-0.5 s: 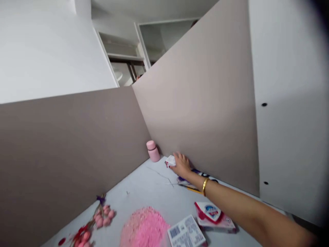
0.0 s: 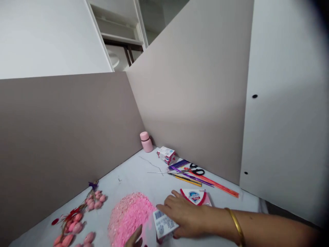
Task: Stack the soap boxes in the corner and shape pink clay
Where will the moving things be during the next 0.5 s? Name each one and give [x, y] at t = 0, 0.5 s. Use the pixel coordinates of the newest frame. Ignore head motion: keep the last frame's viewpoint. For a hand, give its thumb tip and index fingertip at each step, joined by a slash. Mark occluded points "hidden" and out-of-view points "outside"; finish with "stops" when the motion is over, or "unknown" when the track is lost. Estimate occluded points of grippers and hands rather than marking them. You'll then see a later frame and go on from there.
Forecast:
white and pink soap box: [166, 223] [161, 242]
right hand: [177, 242]/[156, 210] outside/[143, 229]

